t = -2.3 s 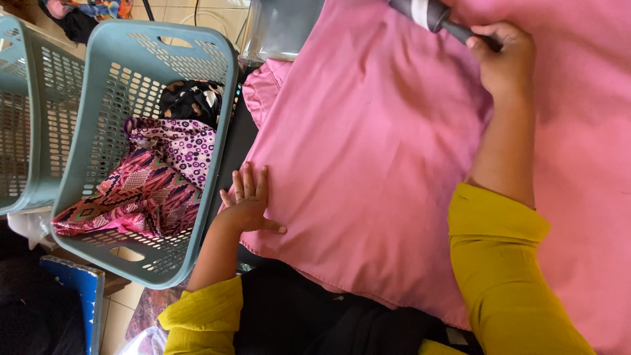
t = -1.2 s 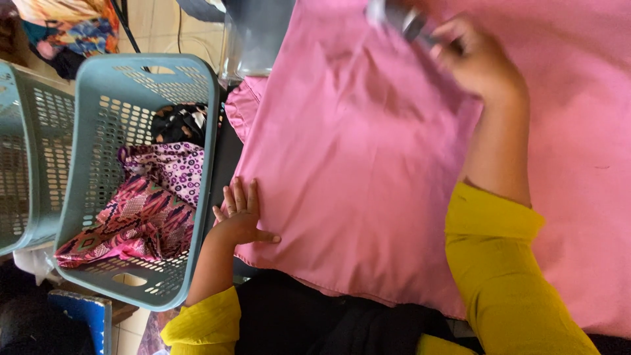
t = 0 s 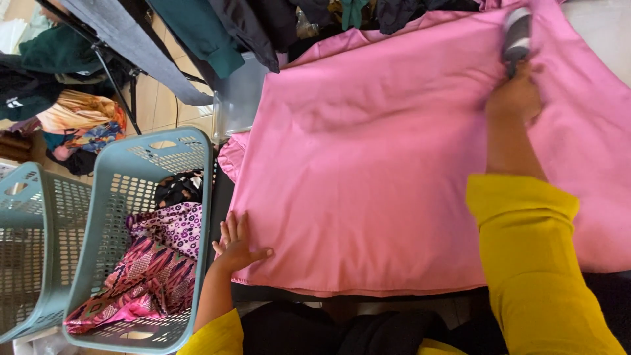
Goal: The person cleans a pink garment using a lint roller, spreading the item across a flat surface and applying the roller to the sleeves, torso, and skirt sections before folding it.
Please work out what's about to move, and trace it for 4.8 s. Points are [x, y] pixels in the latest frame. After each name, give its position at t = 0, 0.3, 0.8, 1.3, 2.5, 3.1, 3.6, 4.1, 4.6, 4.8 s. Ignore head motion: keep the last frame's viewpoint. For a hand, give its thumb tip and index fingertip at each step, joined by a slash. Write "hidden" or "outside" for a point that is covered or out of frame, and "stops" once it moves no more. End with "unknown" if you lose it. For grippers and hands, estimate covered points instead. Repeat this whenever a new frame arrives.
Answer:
gray lint roller: [516, 47] [364, 120] [453, 72] [515, 68] [497, 85] [516, 103] [438, 116] [453, 124] [423, 139] [549, 114]
left hand: [273, 253]/[242, 212] [269, 244]/[239, 215] [263, 226]/[231, 218] [277, 202]/[252, 188] [277, 201]/[253, 188] [280, 197]/[261, 182] [314, 240]/[305, 216] [290, 249]/[278, 228] [276, 243]/[262, 226] [273, 248]/[257, 232]
right hand: [510, 81]/[536, 58] [385, 146]/[381, 141] [445, 107]/[462, 90] [493, 106]/[508, 95] [475, 120]/[484, 113] [471, 152]/[490, 135] [432, 157]/[432, 150] [490, 159]/[488, 156] [442, 175]/[442, 181] [514, 156]/[518, 152]

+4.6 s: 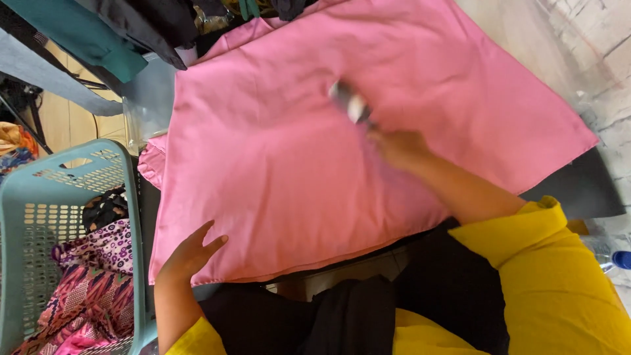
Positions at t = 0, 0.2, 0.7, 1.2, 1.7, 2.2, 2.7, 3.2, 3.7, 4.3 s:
gray lint roller: [356, 108] [460, 69] [429, 104] [396, 128] [362, 140] [382, 114] [382, 114] [382, 114] [387, 108] [267, 122]
pink garment: [340, 138] [340, 138] [340, 138] [340, 138] [340, 138] [340, 138] [340, 138] [340, 138] [313, 138] [297, 140]
left hand: [229, 235]/[213, 222] [226, 241]/[209, 229] [230, 243]/[216, 229] [236, 236]/[222, 224] [240, 232]/[224, 220] [234, 233]/[221, 218] [232, 232]/[219, 217] [150, 254]/[147, 249] [157, 256]/[151, 253] [157, 258]/[163, 253]
right hand: [376, 139]/[378, 145] [437, 112]/[440, 108] [416, 138]/[441, 101] [409, 181]/[402, 167] [377, 159]/[393, 169] [431, 104]/[425, 99] [423, 101]/[416, 100] [567, 64]/[557, 82] [396, 137]/[399, 119] [286, 140]/[280, 128]

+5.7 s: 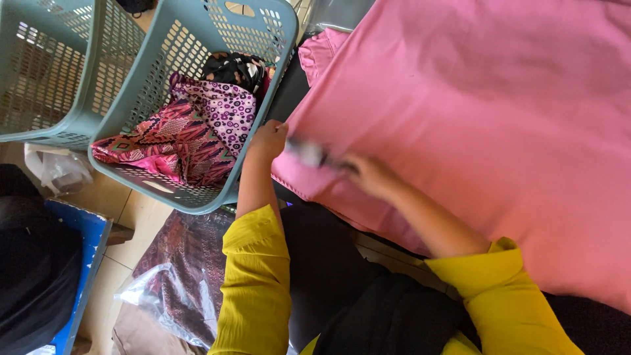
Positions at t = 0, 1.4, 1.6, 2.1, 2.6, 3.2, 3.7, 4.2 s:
gray lint roller: [317, 156] [430, 125] [383, 217] [377, 216] [367, 208] [352, 176] [352, 168] [394, 131]
pink garment: [468, 128] [467, 165] stops
left hand: [289, 125]/[282, 126] [314, 139]/[295, 116] [316, 138]/[295, 115] [316, 138]/[295, 113] [314, 137]/[293, 110] [312, 138]/[292, 110] [304, 134]/[290, 109] [342, 124]/[347, 108]
right hand: [346, 173]/[339, 164] [456, 154]/[457, 143] [421, 215]/[410, 210] [414, 209]/[404, 206] [405, 205]/[393, 202] [384, 185]/[376, 176] [384, 179]/[375, 171] [426, 154]/[427, 151]

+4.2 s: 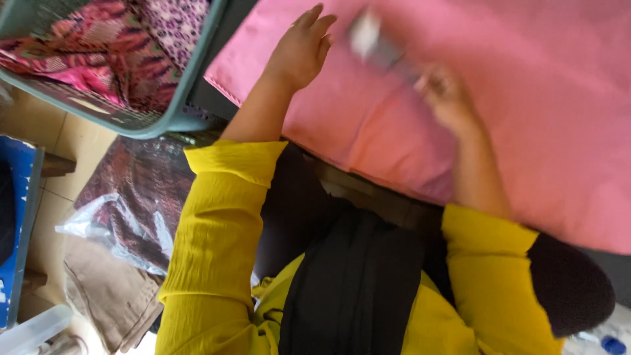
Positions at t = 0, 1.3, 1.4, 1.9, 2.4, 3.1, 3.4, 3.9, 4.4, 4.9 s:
gray lint roller: [385, 54] [393, 174] [399, 170] [407, 174] [410, 167] [394, 133] [492, 48] [442, 81] [422, 167] [433, 117]
left hand: [327, 37]/[334, 16] [341, 74]/[343, 35] [340, 74]/[343, 35] [338, 73]/[342, 35] [338, 72]/[341, 35] [342, 90]/[339, 27] [342, 94]/[343, 30] [338, 93]/[342, 31] [336, 91]/[339, 29] [340, 86]/[338, 25]
right hand: [419, 81]/[421, 78] [434, 173]/[424, 173] [441, 170]/[428, 166] [449, 171]/[436, 170] [457, 165]/[443, 160] [440, 139]/[423, 131] [515, 68]/[514, 54] [484, 104]/[473, 90] [467, 167]/[451, 159] [468, 143]/[458, 130]

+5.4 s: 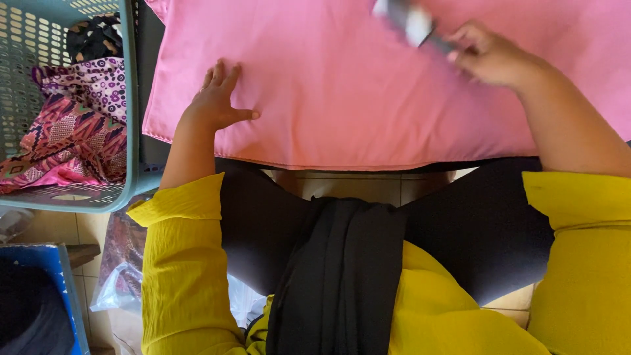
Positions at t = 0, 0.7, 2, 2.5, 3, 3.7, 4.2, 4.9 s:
gray lint roller: [418, 27] [371, 131] [414, 9] [389, 27] [379, 72] [411, 80] [411, 73] [418, 105]
left hand: [256, 116]/[235, 63] [271, 106]/[251, 59] [299, 164]/[298, 79] [301, 161]/[299, 82] [303, 151]/[290, 80] [320, 116]/[304, 70] stops
right hand: [451, 55]/[449, 43] [414, 130]/[397, 123] [437, 39]/[432, 23] [430, 51]/[426, 41] [414, 98]/[410, 78] [436, 126]/[433, 102] [437, 120]/[433, 103] [440, 157]/[445, 143]

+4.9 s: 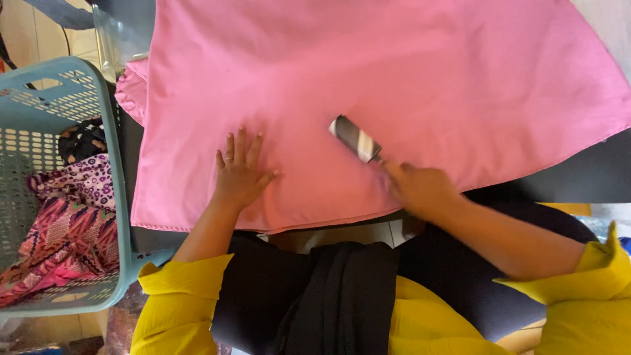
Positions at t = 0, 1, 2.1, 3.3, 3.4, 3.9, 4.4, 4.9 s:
gray lint roller: [363, 145] [381, 135] [408, 148] [504, 69] [554, 60] [527, 45] [580, 80] [553, 105]
left hand: [278, 171]/[259, 135] [279, 169]/[261, 133] [274, 169]/[257, 131] [274, 167]/[256, 131] [274, 169]/[255, 131] [310, 217]/[315, 159] [302, 207]/[313, 154] [292, 178]/[272, 129]
right hand: [393, 186]/[394, 173] [426, 168]/[423, 154] [424, 208]/[437, 192] [495, 125]/[503, 124] [510, 116]/[539, 93] [494, 85]/[509, 67] [539, 145]/[559, 121] [549, 160]/[558, 154]

